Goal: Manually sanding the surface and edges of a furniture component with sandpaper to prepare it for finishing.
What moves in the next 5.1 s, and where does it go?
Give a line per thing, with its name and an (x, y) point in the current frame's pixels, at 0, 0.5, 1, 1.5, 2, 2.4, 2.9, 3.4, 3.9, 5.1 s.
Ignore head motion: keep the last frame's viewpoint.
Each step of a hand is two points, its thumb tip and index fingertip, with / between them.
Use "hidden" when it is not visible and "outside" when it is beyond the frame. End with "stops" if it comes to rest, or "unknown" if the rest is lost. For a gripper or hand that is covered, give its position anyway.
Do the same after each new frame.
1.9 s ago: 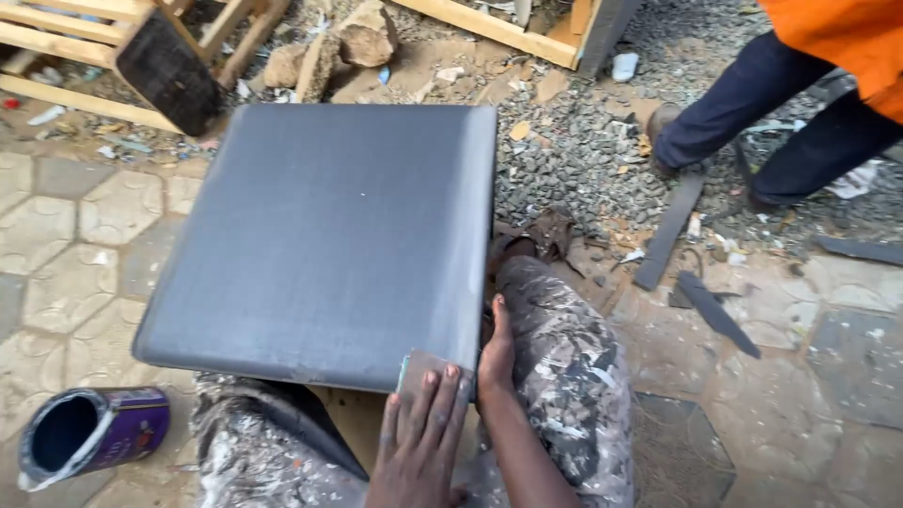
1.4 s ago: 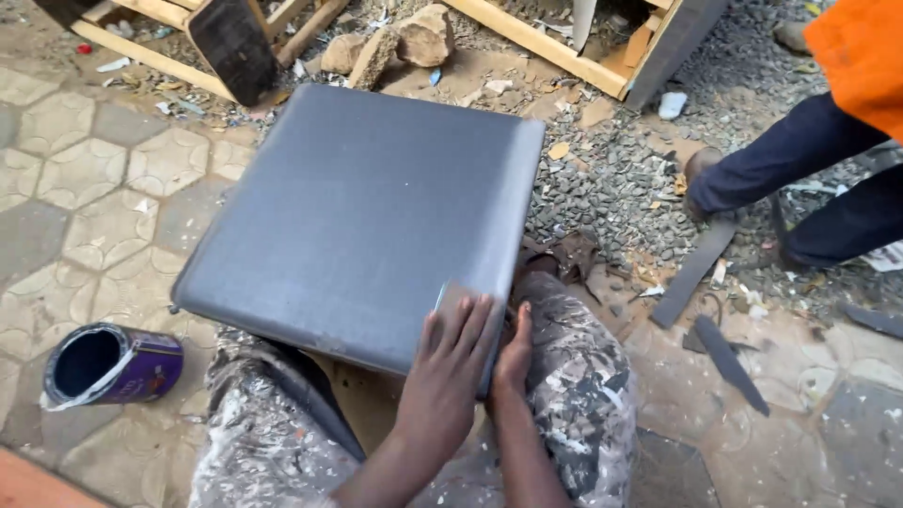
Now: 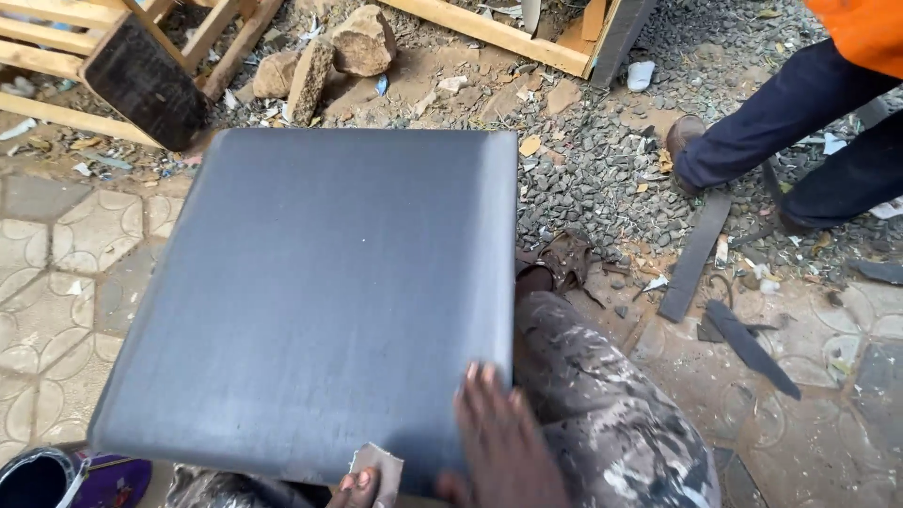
dark grey box-shaped furniture piece: (327, 296) (343, 291) (330, 311) (343, 322) (338, 288) (328, 292) (333, 288) (329, 288) (333, 292) (340, 332)
folded piece of sandpaper: (451, 472) (450, 465) (454, 436) (496, 298) (482, 295) (499, 157) (493, 161) (487, 252) (450, 429) (380, 491)
right hand: (454, 444)/(466, 382) (516, 356)/(505, 348) (523, 371)/(494, 355) (543, 356)/(508, 347) (533, 219)/(508, 229) (535, 224)/(510, 232) (531, 204)/(512, 222) (532, 214)/(506, 232) (530, 212)/(509, 232) outside

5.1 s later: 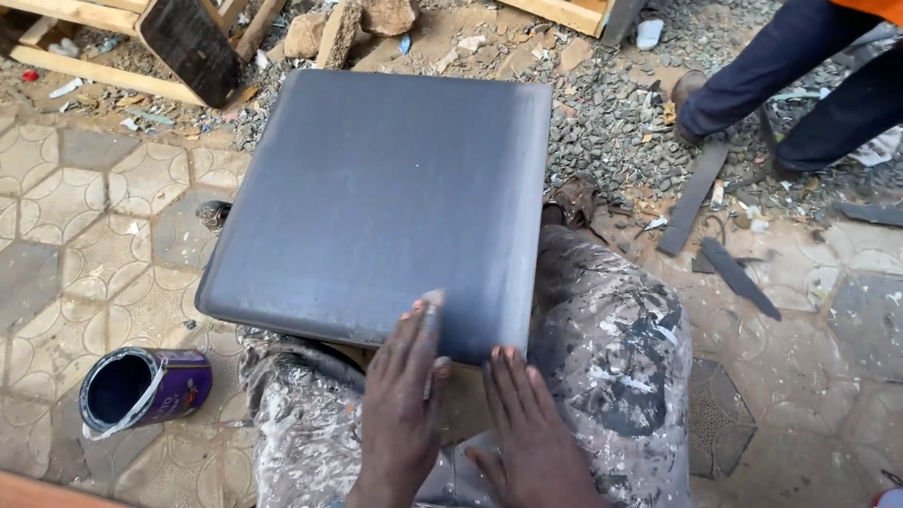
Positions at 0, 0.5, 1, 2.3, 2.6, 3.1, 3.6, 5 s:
dark grey box-shaped furniture piece: (388, 209) (395, 210) (369, 190) (374, 188) (368, 187) (369, 187) (368, 188) (393, 151)
folded piece of sandpaper: (427, 313) (469, 310) (472, 281) (486, 259) (483, 274) (479, 220) (498, 180) (502, 28)
left hand: (446, 369)/(439, 312) (477, 360)/(494, 310) (523, 338)/(494, 276) (511, 262)/(492, 250) (508, 283)/(491, 272) (509, 236)/(491, 226) (526, 202)/(510, 192) (528, 40)/(513, 36)
right hand: (470, 446)/(494, 365) (521, 257)/(535, 256) (505, 219)/(507, 221) (530, 253)/(525, 237) (526, 256)/(524, 241) (526, 245)/(527, 238) (535, 246)/(529, 238) (533, 100)/(523, 128)

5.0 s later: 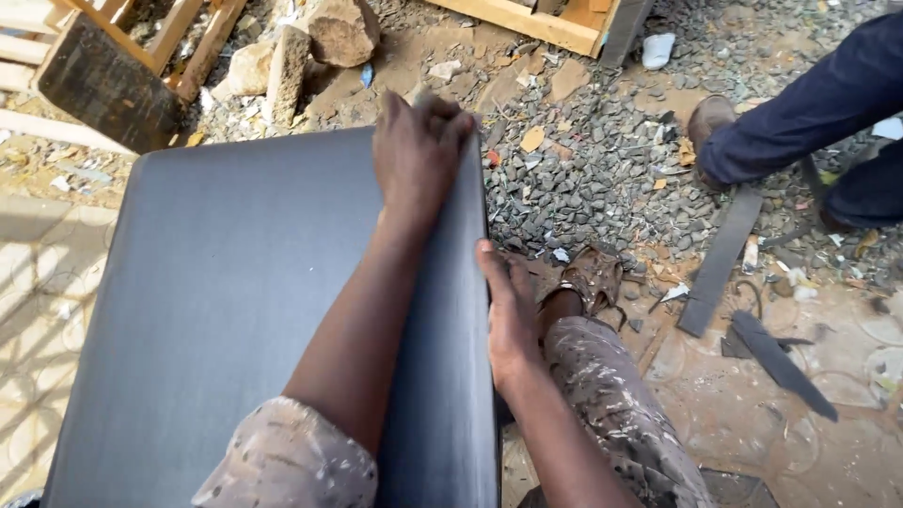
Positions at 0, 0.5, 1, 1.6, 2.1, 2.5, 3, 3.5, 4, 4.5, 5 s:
dark grey box-shaped furniture piece: (282, 332) (265, 344) (262, 337) (238, 357) (230, 407) (230, 404) (236, 411) (239, 409) (240, 405) (267, 377) (220, 355)
folded piece of sandpaper: (439, 116) (403, 122) (408, 202) outside outside outside outside outside outside outside (162, 435)
left hand: (476, 131)/(457, 123) (434, 132)/(419, 128) (450, 220)/(423, 207) outside outside outside outside outside outside outside (180, 421)/(121, 404)
right hand: (482, 235)/(479, 253) (504, 253)/(493, 250) (521, 254)/(492, 247) (427, 265)/(455, 234) (244, 502)/(251, 433) (233, 481)/(252, 423) (227, 483)/(254, 419) (223, 484)/(255, 420) (230, 484)/(258, 422) outside/(280, 462) (282, 423)/(220, 322)

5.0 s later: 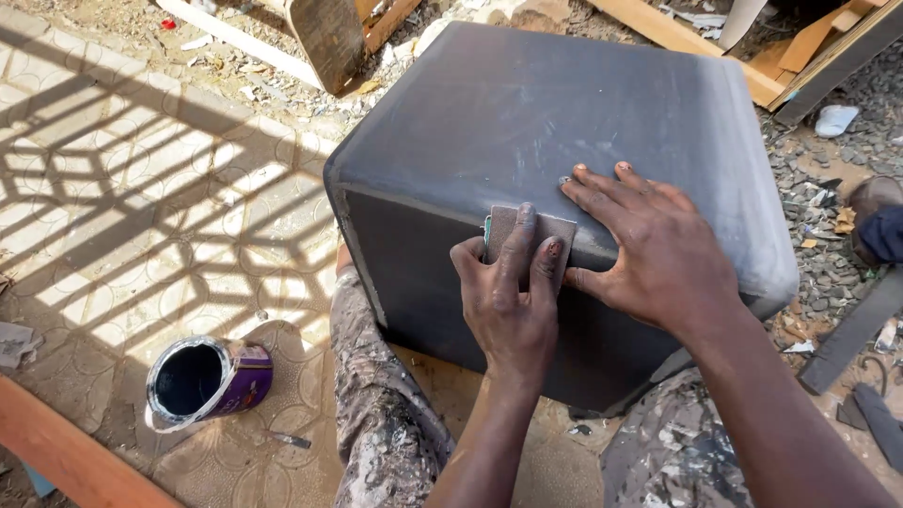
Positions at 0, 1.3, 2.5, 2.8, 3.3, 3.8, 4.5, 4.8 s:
folded piece of sandpaper: (531, 246) (521, 218) (531, 227) (513, 220) (501, 216) (500, 209) (518, 218) (479, 210)
left hand: (543, 241)/(519, 209) (522, 199)/(514, 205) (537, 209)/(523, 207) (528, 212)/(518, 209) (515, 206)/(505, 202) (518, 197)/(503, 201) (525, 202)/(511, 213) (509, 200)/(497, 199)
right hand: (573, 283)/(575, 183) (573, 266)/(571, 165) (546, 271)/(566, 170) (554, 269)/(568, 165) (565, 269)/(567, 161) (562, 269)/(566, 161) stops

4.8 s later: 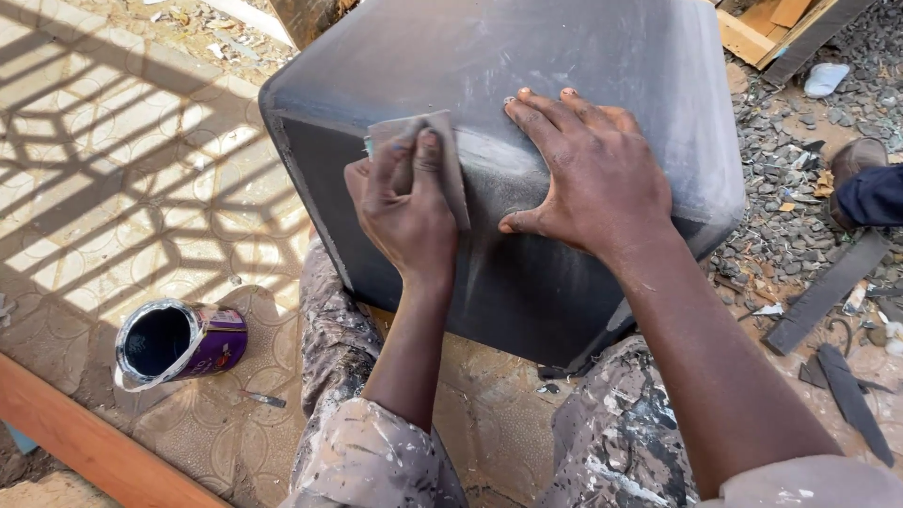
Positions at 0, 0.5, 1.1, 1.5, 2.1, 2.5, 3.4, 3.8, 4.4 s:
dark grey box-shaped furniture piece: (505, 162) (504, 161) (507, 159) (497, 161) (514, 165) (511, 159) (515, 162) (508, 166) (508, 184)
folded piece of sandpaper: (418, 158) (431, 162) (437, 171) (469, 174) (420, 173) (367, 135) (507, 183) (475, 165) (489, 194)
left hand: (449, 146)/(438, 147) (456, 137)/(447, 142) (476, 162)/(467, 154) (477, 163)/(468, 155) (446, 161)/(441, 162) (378, 138)/(322, 100) (515, 225)/(533, 170) (502, 198)/(512, 141) (510, 212)/(513, 153)
right hand: (511, 230)/(514, 106) (512, 234)/(518, 111) (510, 231)/(519, 104) (510, 233)/(519, 104) (520, 241)/(529, 110) (515, 239)/(525, 111) (535, 210)/(525, 111) (518, 236)/(540, 85) (515, 244)/(534, 102)

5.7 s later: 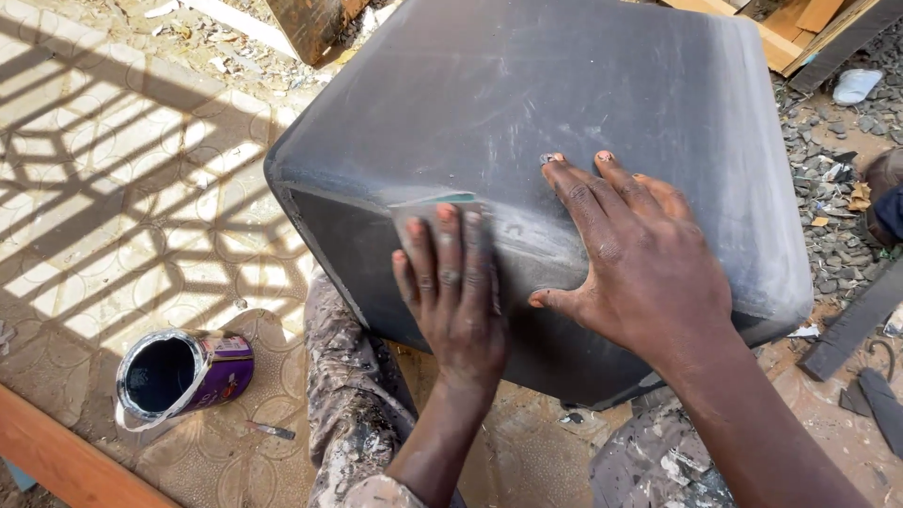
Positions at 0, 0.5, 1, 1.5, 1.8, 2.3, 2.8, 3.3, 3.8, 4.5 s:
dark grey box-shaped furniture piece: (543, 190) (543, 192) (534, 211) (551, 209) (555, 215) (531, 221) (519, 244) (514, 265) (511, 269) (517, 277)
folded piece of sandpaper: (444, 243) (417, 251) (413, 335) (345, 303) (384, 316) (449, 341) (214, 322) (365, 396) (518, 467) (293, 357)
left hand: (512, 270)/(506, 231) (451, 292)/(460, 240) (453, 355)/(446, 320) (398, 336)/(367, 281) (443, 366)/(423, 301) (470, 398)/(472, 340) (242, 345)/(202, 310) (364, 420)/(350, 385) (528, 458)/(505, 437) (256, 339)/(284, 348)
right hand: (553, 301)/(558, 166) (531, 323)/(546, 214) (498, 382)/(499, 303) (580, 393)/(546, 389) (615, 415)/(581, 385) (568, 441)/(562, 334) (543, 418)/(558, 327) (614, 410)/(650, 338) (670, 422)/(676, 385) (654, 392)/(676, 378)

